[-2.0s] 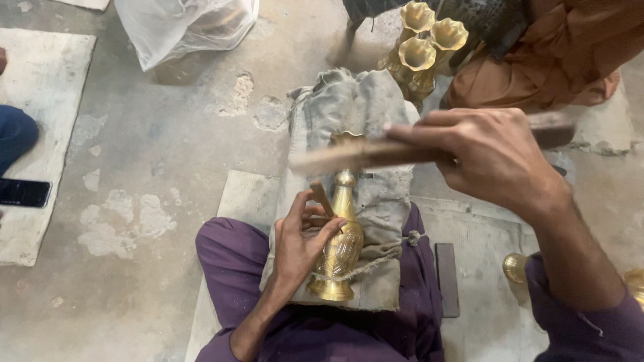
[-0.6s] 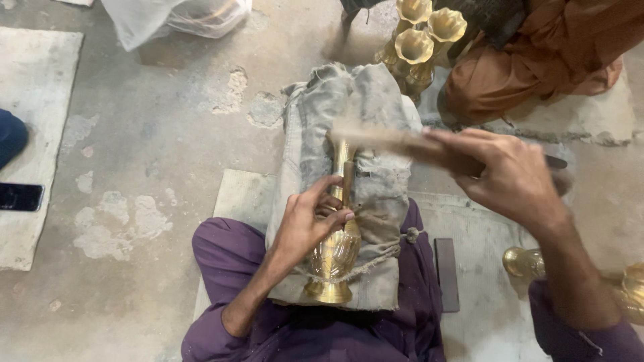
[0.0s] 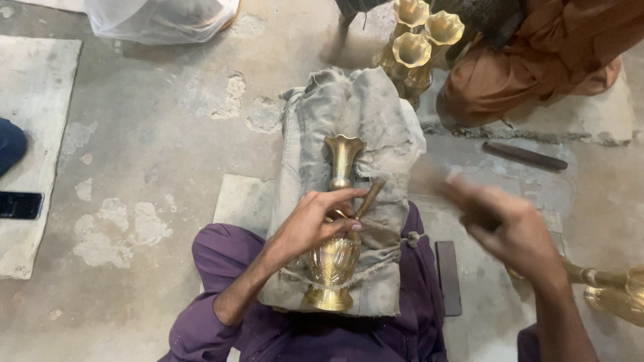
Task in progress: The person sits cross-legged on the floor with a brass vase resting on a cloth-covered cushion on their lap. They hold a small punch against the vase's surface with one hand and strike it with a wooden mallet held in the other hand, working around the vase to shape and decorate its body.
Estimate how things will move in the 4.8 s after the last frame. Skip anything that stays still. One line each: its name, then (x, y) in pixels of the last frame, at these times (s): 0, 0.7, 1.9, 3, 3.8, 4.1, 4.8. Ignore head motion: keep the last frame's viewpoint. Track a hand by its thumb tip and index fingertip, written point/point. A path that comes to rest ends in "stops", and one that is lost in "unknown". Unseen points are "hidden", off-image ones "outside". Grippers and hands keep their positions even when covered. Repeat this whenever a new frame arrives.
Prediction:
long wooden mallet stick: (471, 204) (474, 246) (469, 245) (444, 170) (432, 132) (429, 133) (448, 233)
small metal punch: (368, 199) (386, 220) (387, 222) (347, 187) (338, 187) (335, 189) (343, 185)
left hand: (359, 226)/(365, 190) (363, 236)/(388, 209) (361, 237)/(390, 213) (350, 218)/(343, 183) (348, 213)/(337, 183) (346, 214)/(333, 184) (346, 213)/(339, 175)
right hand: (456, 220)/(462, 173) (460, 260)/(474, 229) (454, 260)/(471, 234) (439, 191)/(420, 144) (437, 147)/(407, 121) (442, 150)/(405, 113) (391, 272)/(400, 260)

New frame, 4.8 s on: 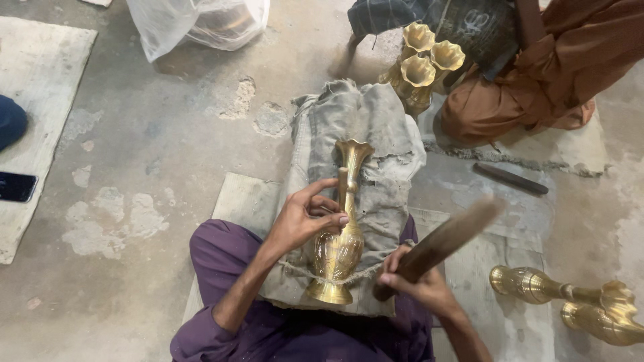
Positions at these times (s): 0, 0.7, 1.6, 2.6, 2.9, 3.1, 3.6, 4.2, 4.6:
long wooden mallet stick: (439, 245) (431, 177) (434, 153) (441, 153) (430, 147) (447, 159) (444, 165) (446, 180) (442, 169)
small metal punch: (342, 191) (352, 194) (339, 195) (326, 199) (329, 198) (334, 198) (336, 196) (340, 198) (342, 203)
left hand: (344, 218)/(339, 182) (348, 220)/(350, 183) (347, 223)/(339, 188) (341, 222)/(323, 191) (342, 222)/(327, 192) (343, 222)/(330, 189) (344, 222)/(332, 188) (343, 222)/(333, 188) (345, 226)/(340, 193)
right hand: (382, 281)/(391, 270) (430, 207)/(434, 161) (451, 174)/(421, 134) (443, 162)/(393, 137) (441, 159)/(399, 130) (448, 166)/(405, 136) (453, 181)/(416, 146) (444, 186)/(413, 159) (454, 197)/(433, 155)

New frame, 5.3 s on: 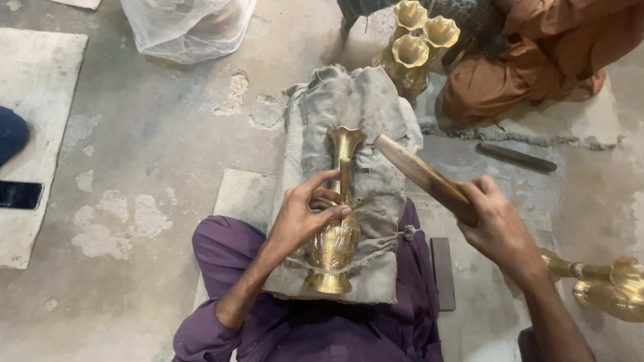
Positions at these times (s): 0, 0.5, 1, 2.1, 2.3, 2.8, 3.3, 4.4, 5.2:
long wooden mallet stick: (445, 193) (430, 187) (448, 186) (452, 210) (472, 221) (451, 215) (456, 202) (474, 174) (459, 253)
small metal punch: (344, 183) (351, 185) (357, 188) (373, 200) (378, 203) (373, 200) (369, 196) (362, 200) (351, 197)
left hand: (347, 209)/(339, 172) (352, 213)/(347, 174) (352, 213)/(353, 177) (359, 221)/(377, 187) (359, 223)/(380, 190) (356, 221)/(375, 189) (355, 217)/(369, 184) (352, 221)/(360, 186) (348, 219)/(350, 181)
right hand: (456, 215)/(454, 183) (437, 209)/(426, 168) (455, 207)/(437, 161) (459, 234)/(463, 187) (458, 235)/(471, 195) (460, 236)/(465, 193) (461, 222)/(452, 177) (467, 211)/(467, 167) (388, 271)/(399, 261)

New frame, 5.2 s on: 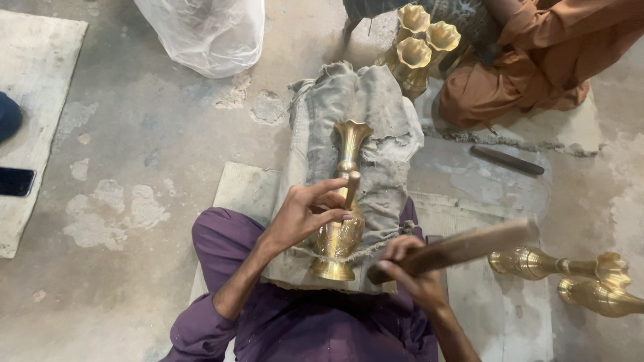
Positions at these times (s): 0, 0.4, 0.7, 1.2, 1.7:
long wooden mallet stick: (453, 250) (456, 203) (460, 207) (463, 209) (458, 211)
small metal punch: (350, 193) (363, 199) (364, 199) (359, 200) (366, 209)
left hand: (347, 215)/(350, 178) (350, 216)/(367, 185) (350, 216)/(365, 185) (349, 216)/(359, 186) (353, 223)/(370, 195)
right hand: (383, 268)/(395, 258) (437, 242)/(453, 220) (455, 236)/(471, 198) (470, 224)/(458, 182) (461, 223)/(466, 185)

